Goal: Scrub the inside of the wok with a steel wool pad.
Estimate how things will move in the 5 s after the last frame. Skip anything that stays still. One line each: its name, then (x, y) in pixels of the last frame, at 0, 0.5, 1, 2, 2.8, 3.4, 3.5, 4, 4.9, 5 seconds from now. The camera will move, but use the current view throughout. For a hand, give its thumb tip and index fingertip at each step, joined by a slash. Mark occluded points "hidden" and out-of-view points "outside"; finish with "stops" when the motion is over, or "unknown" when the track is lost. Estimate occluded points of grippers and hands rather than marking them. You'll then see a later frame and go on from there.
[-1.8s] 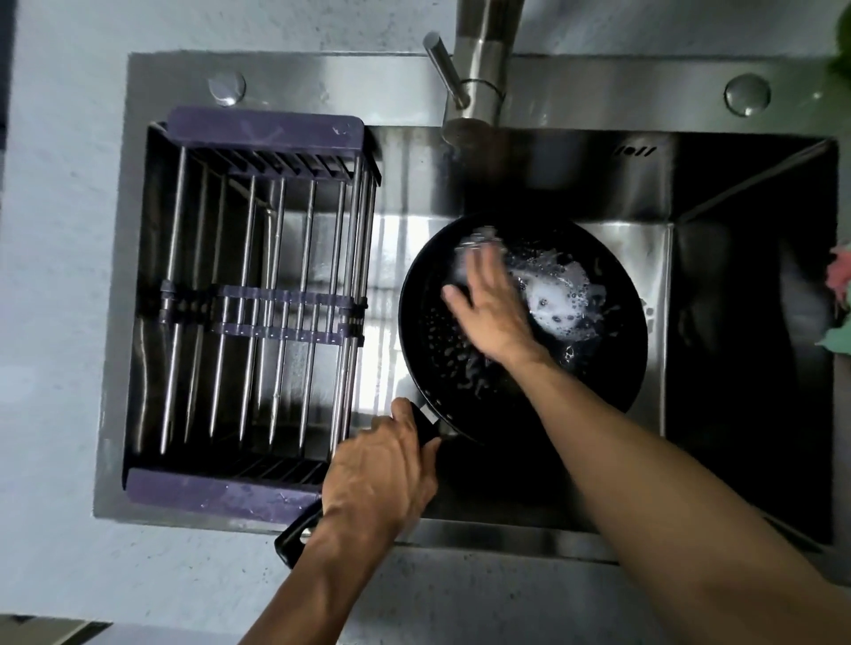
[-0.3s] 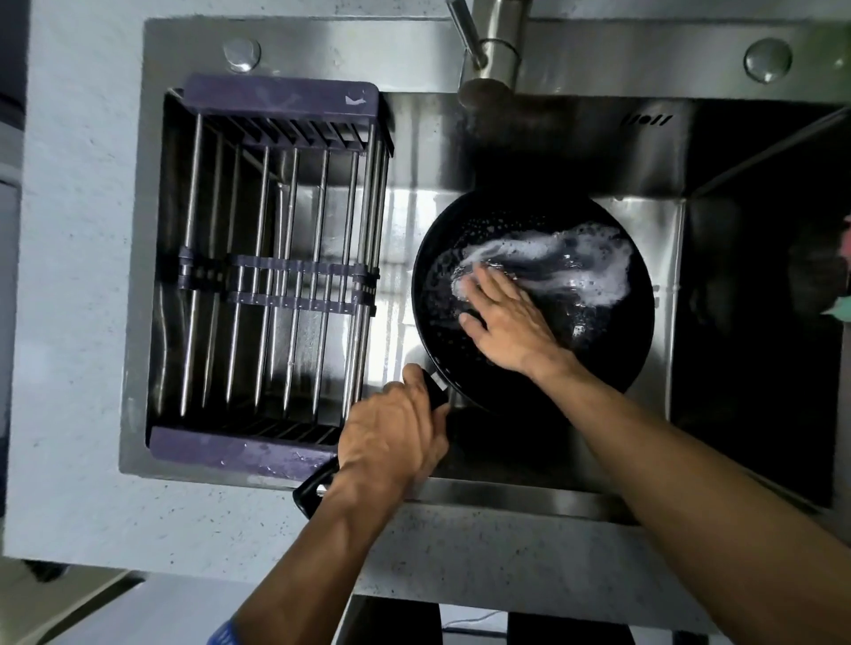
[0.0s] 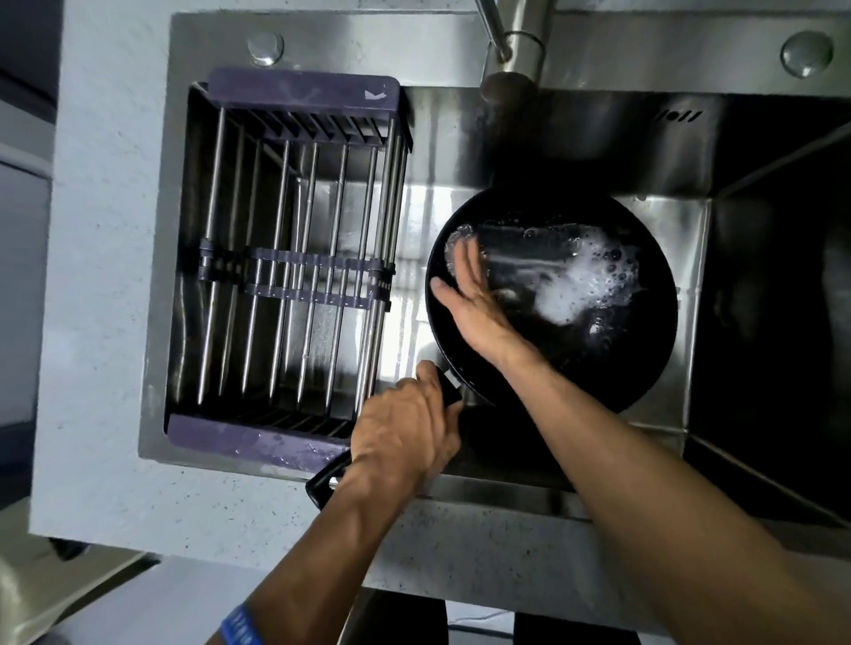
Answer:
black wok with handle: (552, 302) (548, 297) (549, 298) (547, 296) (552, 296) (553, 298) (553, 297) (543, 285) stops
steel wool pad: (463, 247) (518, 372) (497, 382) (521, 319) (595, 267) (570, 218) (580, 216) (496, 222) (451, 288) (536, 275)
left hand: (462, 395)/(426, 359) (460, 393)/(426, 350) (457, 389)/(421, 353) (461, 390)/(428, 367) (465, 388)/(429, 367) (465, 387)/(428, 355) (466, 386)/(431, 355) (459, 378)/(422, 350) stops
right hand: (434, 280)/(457, 243) (528, 390)/(532, 366) (501, 417)/(501, 390) (514, 358)/(514, 325) (560, 304)/(587, 267) (504, 255)/(543, 219) (509, 229)/(553, 211) (461, 268)/(481, 228) (475, 337)/(470, 297) (522, 310)/(527, 271)

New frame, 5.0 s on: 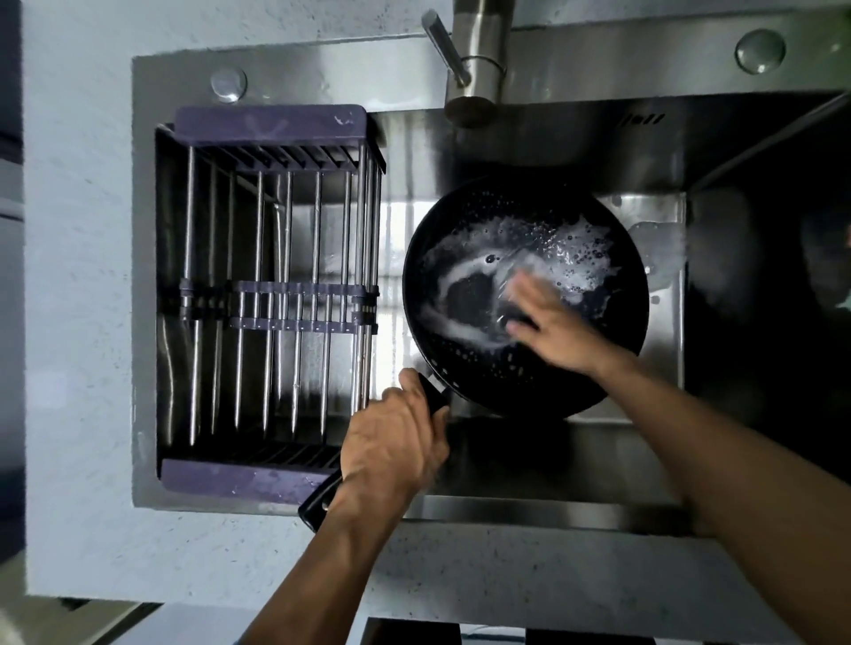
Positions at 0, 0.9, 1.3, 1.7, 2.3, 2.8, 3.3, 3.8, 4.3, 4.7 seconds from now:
steel wool pad: (520, 281) (451, 342) (521, 248) (610, 282) (544, 371) (555, 261) (474, 273) (480, 205) (428, 290) (574, 213)
right hand: (510, 317)/(511, 277) (460, 375)/(451, 352) (517, 287)/(527, 237) (583, 347)/(593, 309) (549, 382)/(559, 373) (509, 298)/(536, 263) (457, 327)/(456, 297) (434, 212)/(470, 202) (416, 289)/(418, 267) (508, 254)/(545, 221)

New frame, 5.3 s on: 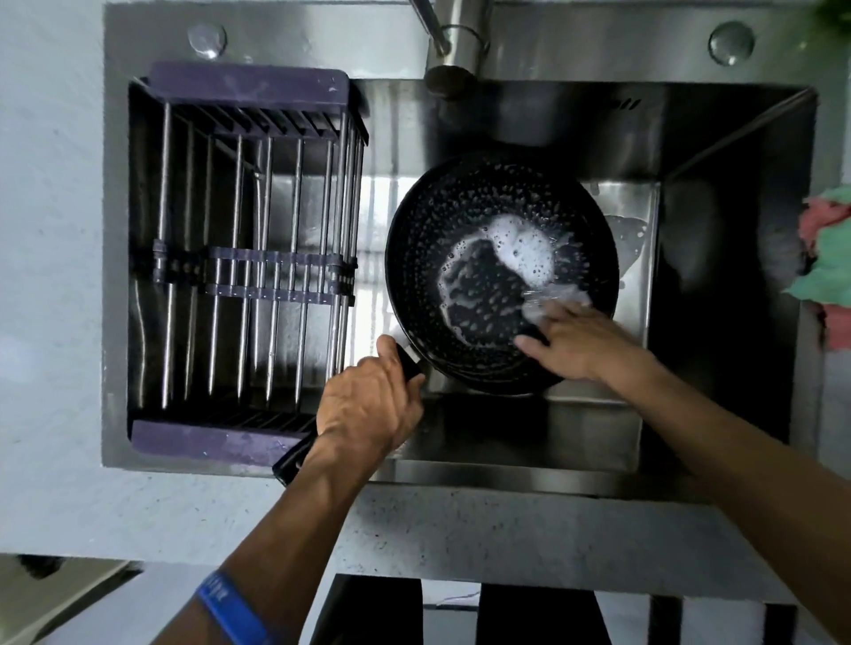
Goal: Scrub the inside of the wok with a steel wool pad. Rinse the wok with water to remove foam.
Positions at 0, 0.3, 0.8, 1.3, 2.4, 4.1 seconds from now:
steel wool pad: (552, 305) (531, 240) (499, 308) (627, 430) (522, 297) hidden
left hand: (423, 369)/(386, 331) (420, 371)/(381, 328) (419, 371)/(381, 343) (471, 115)/(414, 71) (476, 345)/(466, 320) (611, 202)/(656, 206)
right hand: (505, 341)/(517, 321) (510, 278)/(528, 251) (473, 330)/(481, 315) unknown

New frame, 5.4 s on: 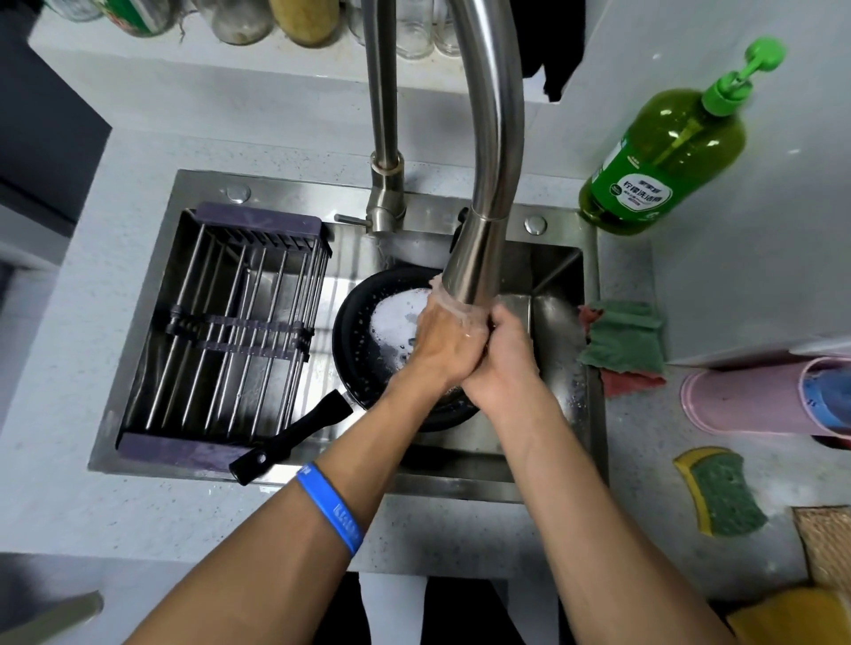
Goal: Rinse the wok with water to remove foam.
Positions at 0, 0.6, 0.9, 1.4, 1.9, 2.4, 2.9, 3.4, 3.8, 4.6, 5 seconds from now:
steel wool pad: hidden (455, 327) (469, 331) (635, 248) (618, 261) stops
steel faucet with pull-out spray head: (475, 261) (475, 261) (475, 261) (475, 261) (475, 261) (475, 261) (465, 274) (396, 290) (395, 262) (445, 253) (490, 268)
left hand: (488, 301)/(485, 314) (422, 284)/(452, 292) (449, 306)/(473, 311) (467, 329)/(479, 323) (434, 296)/(471, 303) (403, 359)/(410, 361) (307, 431)/(318, 416) (311, 432)/(323, 413) (314, 435)/(321, 407) (313, 433)/(323, 417) (313, 434)/(323, 415)
right hand: (473, 293)/(445, 295) (436, 305)/(433, 290) (469, 300)/(458, 298) (607, 244)/(620, 239) (458, 309)/(436, 293) (503, 268)/(477, 257) (435, 275)/(468, 292) (366, 292)/(375, 296) (374, 261)/(369, 257) (425, 261)/(439, 267) (474, 279)/(490, 290)

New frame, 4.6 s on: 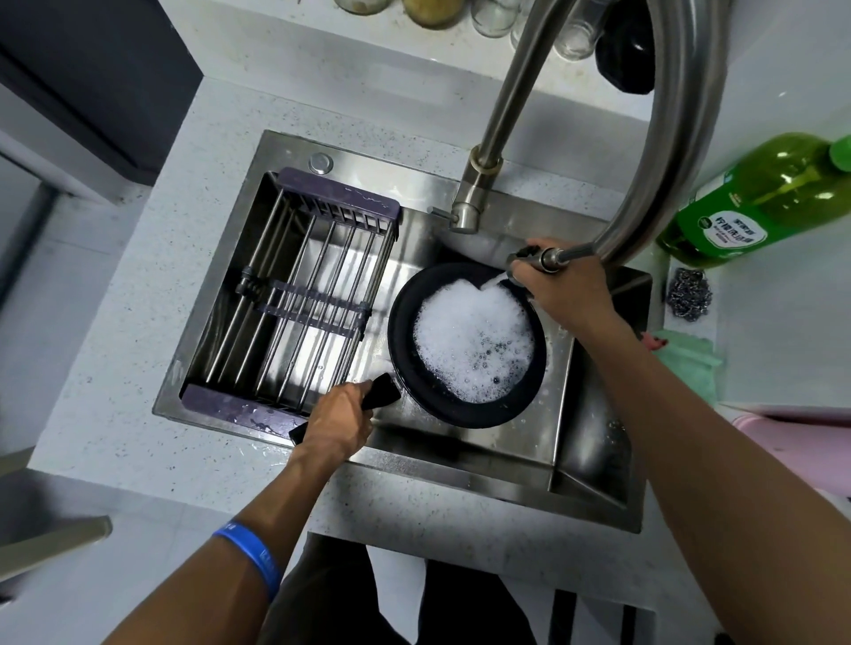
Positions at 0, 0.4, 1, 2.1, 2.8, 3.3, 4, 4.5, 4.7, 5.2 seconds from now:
black wok with handle: (467, 344) (467, 346) (467, 345) (467, 345) (466, 346) (467, 344) (484, 354) (454, 343) (451, 334) (493, 344)
steel faucet with pull-out spray head: (535, 263) (574, 285) (565, 332) (536, 327) (517, 330) (559, 323) (562, 352) (521, 285) (539, 296) (526, 272)
left hand: (366, 413)/(376, 399) (365, 414)/(376, 397) (364, 410)/(377, 395) (365, 411)/(378, 394) (364, 412)/(377, 398) (363, 411)/(375, 398) (426, 461)/(416, 448) (374, 464)/(367, 463) (377, 461)/(370, 459) (398, 464)/(399, 454)
right hand: (515, 268)/(525, 275) (557, 292)/(570, 306) (542, 329)/(558, 343) (513, 326)/(531, 342) (506, 329)/(516, 345) (535, 323)/(544, 338) (538, 344)/(548, 370) (507, 283)/(505, 300) (518, 295)/(517, 308) (512, 273)/(513, 275)

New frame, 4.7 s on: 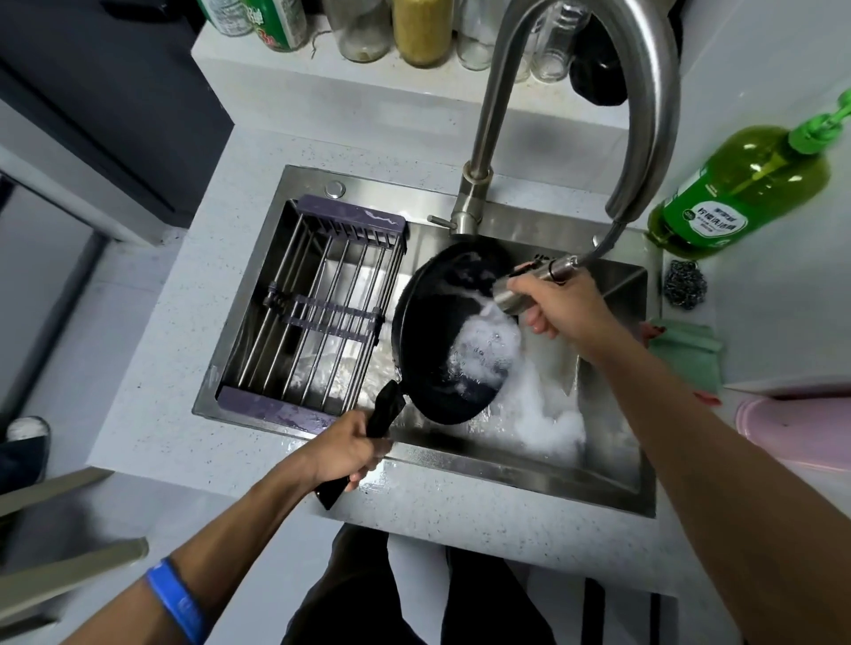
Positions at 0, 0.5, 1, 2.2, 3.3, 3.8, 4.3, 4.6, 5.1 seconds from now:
black wok with handle: (456, 331) (496, 336) (482, 338) (490, 314) (505, 338) (498, 335) (495, 336) (489, 338) (503, 322)
steel faucet with pull-out spray head: (529, 285) (516, 263) (542, 257) (555, 285) (501, 283) (522, 249) (505, 261) (547, 269) (559, 248)
left hand: (391, 446)/(385, 444) (410, 446)/(411, 437) (403, 445)/(402, 438) (404, 427)/(408, 413) (409, 467)/(417, 451) (409, 457)/(414, 448) (407, 459)/(409, 447) (398, 459)/(404, 455) (372, 420)/(386, 397)
right hand: (510, 284)/(511, 297) (503, 264)/(504, 267) (525, 262)/(529, 266) (536, 289)/(545, 304) (482, 292)/(485, 298) (495, 260)/(499, 252) (492, 268)/(494, 264) (526, 271)/(531, 282) (539, 241)/(549, 262)

